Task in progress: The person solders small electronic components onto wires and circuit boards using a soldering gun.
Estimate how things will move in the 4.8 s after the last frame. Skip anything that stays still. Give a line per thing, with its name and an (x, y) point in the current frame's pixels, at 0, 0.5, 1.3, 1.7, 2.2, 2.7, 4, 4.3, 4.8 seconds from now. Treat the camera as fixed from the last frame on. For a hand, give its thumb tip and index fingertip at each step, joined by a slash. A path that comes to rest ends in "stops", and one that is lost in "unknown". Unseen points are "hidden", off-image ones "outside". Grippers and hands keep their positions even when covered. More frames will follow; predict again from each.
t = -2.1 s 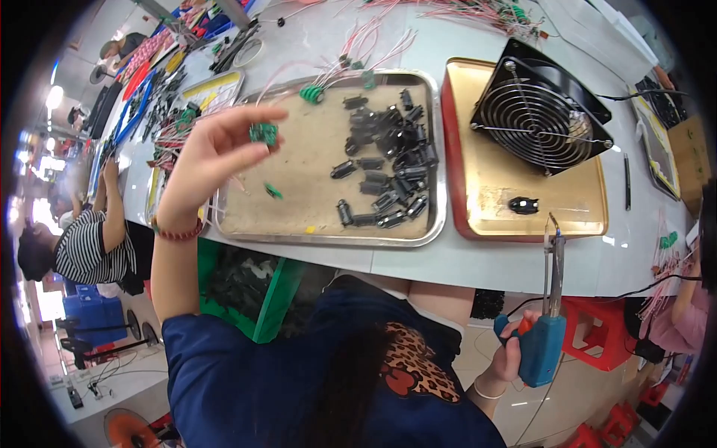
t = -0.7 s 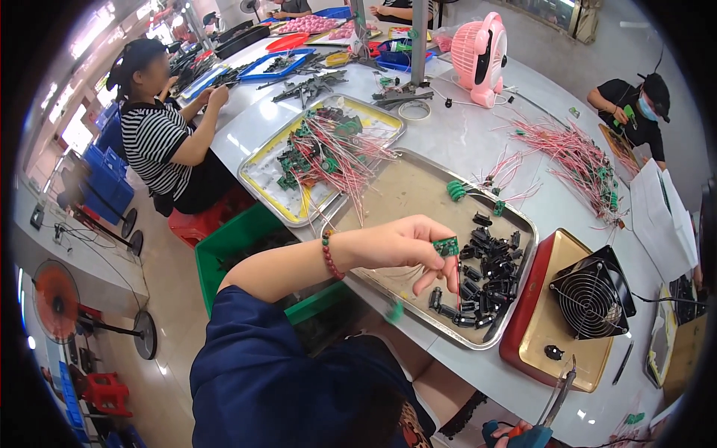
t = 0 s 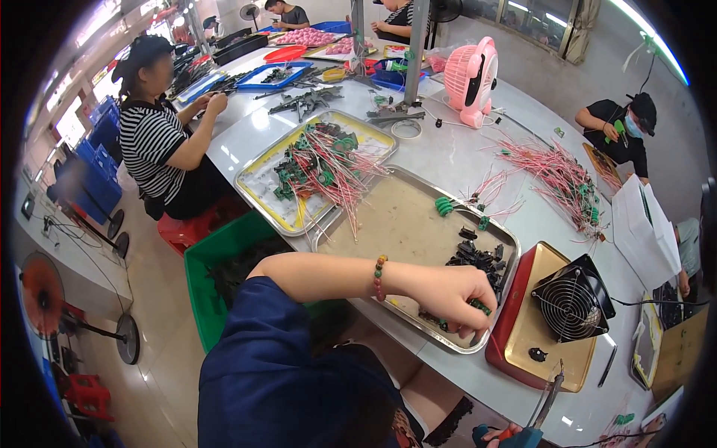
blue soldering gun: (527, 436) (508, 445) (504, 447) (507, 445) (505, 439) (494, 442) (493, 438) (497, 438) (502, 443)
green circuit board with wires: (478, 307) (522, 298) (532, 310) (531, 314) (527, 310) (523, 317) stops
left hand: (485, 329)/(472, 334) (520, 314)/(520, 310) (532, 326)/(526, 326) (529, 328)/(525, 331) (536, 326)/(523, 321) (532, 331)/(516, 327) stops
right hand: (490, 442)/(517, 429) (478, 441)/(506, 427) (475, 441)/(501, 432) (481, 438)/(499, 429) (483, 431)/(488, 428) (466, 434)/(477, 430) (466, 428)/(472, 426) (469, 430)/(479, 422) (471, 437)/(494, 421)

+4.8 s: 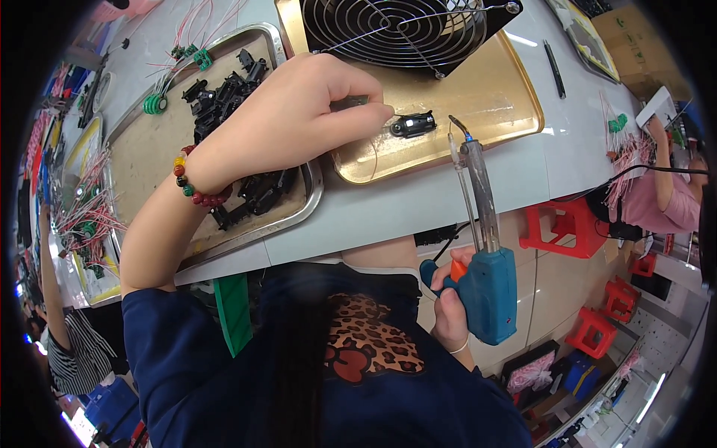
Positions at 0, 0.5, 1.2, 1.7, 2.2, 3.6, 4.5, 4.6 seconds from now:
blue soldering gun: (491, 270) (492, 272) (498, 274) (476, 262) (482, 258) (485, 263) (491, 268) (492, 269)
green circuit board with wires: (348, 102) (349, 101) (363, 85) (354, 77) (358, 70) stops
left hand: (381, 113)/(342, 128) (384, 113)/(342, 125) (346, 118)/(377, 108) (351, 117)/(345, 120) (359, 114)/(365, 107) (366, 119)/(358, 117) (364, 121)/(368, 114) (365, 121)/(369, 115)
right hand: (442, 292)/(457, 244) (443, 293)/(457, 252) (452, 295)/(467, 249) (438, 281)/(454, 256) (439, 282)/(447, 260) (443, 287)/(451, 258) (440, 294)/(463, 254) (442, 293)/(464, 253)

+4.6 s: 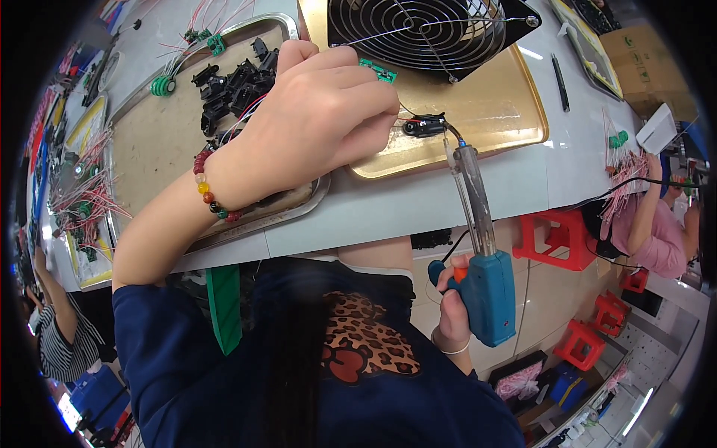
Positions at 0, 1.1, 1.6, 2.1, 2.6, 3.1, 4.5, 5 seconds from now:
blue soldering gun: (490, 272) (513, 259) (505, 250) (509, 265) (513, 266) stops
black plastic battery holder: hidden hidden hidden hidden hidden (222, 199) (420, 124) (420, 124)
right hand: (439, 294)/(463, 256) (476, 282)/(496, 242) (467, 276)/(486, 233) (468, 282)/(493, 242) (473, 283)/(497, 244) (475, 276)/(498, 237) (482, 281)/(503, 246) unknown

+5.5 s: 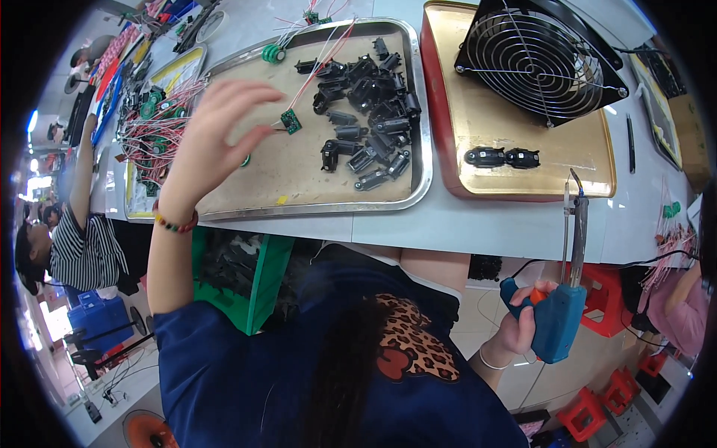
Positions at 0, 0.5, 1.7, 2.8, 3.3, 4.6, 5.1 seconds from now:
blue soldering gun: (562, 304) (561, 304) (554, 315) (549, 314) (536, 312) (514, 310) (518, 309)
green circuit board with wires: (290, 121) (262, 113) (454, 121) (427, 118) (440, 113) stops
left hand: (264, 124)/(270, 100) (266, 124)/(251, 122) (463, 141)/(467, 163) (441, 141)/(429, 134) (471, 134)/(441, 133) stops
right hand: (525, 311)/(554, 280) (525, 313)/(553, 282) (511, 317)/(538, 284) (507, 318)/(536, 286) (495, 313)/(506, 293) (468, 312)/(479, 300) (473, 313)/(484, 293)

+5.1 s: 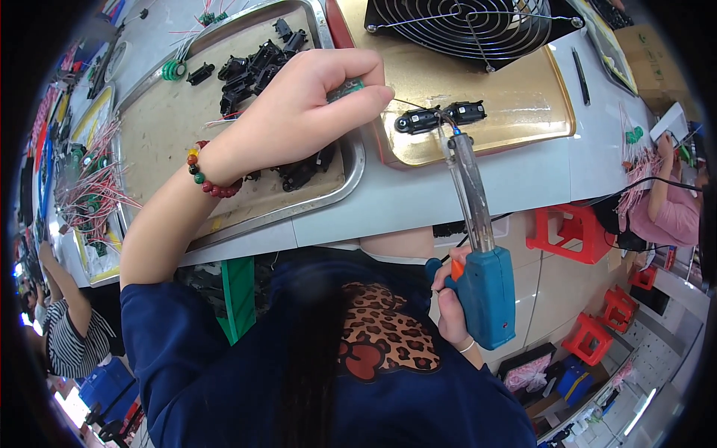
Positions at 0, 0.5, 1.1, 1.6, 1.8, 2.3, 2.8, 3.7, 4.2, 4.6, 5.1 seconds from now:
blue soldering gun: (487, 272) (497, 275) (502, 276) (497, 272) (497, 270) (496, 269) (499, 264) (507, 272) (515, 270) (527, 260) (518, 249)
green circuit board with wires: (346, 90) (348, 87) (350, 84) (344, 72) hidden hidden hidden hidden (352, 103) (314, 13) hidden
right hand: (440, 286)/(446, 262) (445, 291)/(460, 252) (450, 293)/(469, 253) (454, 286)/(464, 264) (450, 284)/(462, 267) (449, 284)/(464, 264) (453, 283)/(459, 269) (465, 291)/(471, 256) (471, 292)/(487, 245) (488, 283)/(508, 236) (479, 271)/(498, 227)

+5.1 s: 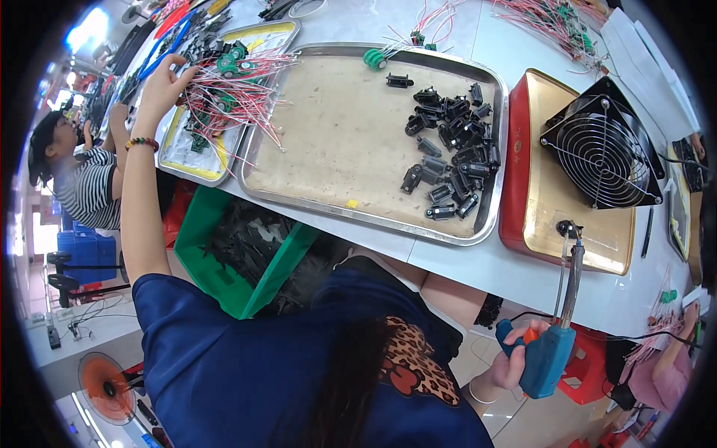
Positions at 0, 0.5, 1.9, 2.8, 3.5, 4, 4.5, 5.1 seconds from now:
blue soldering gun: (551, 344) (549, 353) (544, 354) (547, 344) (546, 352) (544, 358) (547, 358) (539, 352)
green circuit board with wires: hidden hidden (417, 40) (381, 146) (450, 123) (545, 191) (539, 194) (534, 201)
black plastic battery holder: (399, 81) (421, 93) (364, 118) stops
left hand: (193, 67)/(186, 64) (405, 107)/(412, 88) (381, 67)/(374, 58) (343, 146)/(353, 125) (463, 145)/(448, 151) (561, 212)/(558, 219) (554, 209)/(533, 198) (547, 217)/(528, 203)
right hand: (516, 349)/(544, 322) (515, 354)/(548, 328) (509, 354)/(539, 331) (513, 346)/(543, 322) (514, 352)/(542, 326) (516, 356)/(537, 337) (523, 352)/(529, 337) (505, 347)/(515, 340)

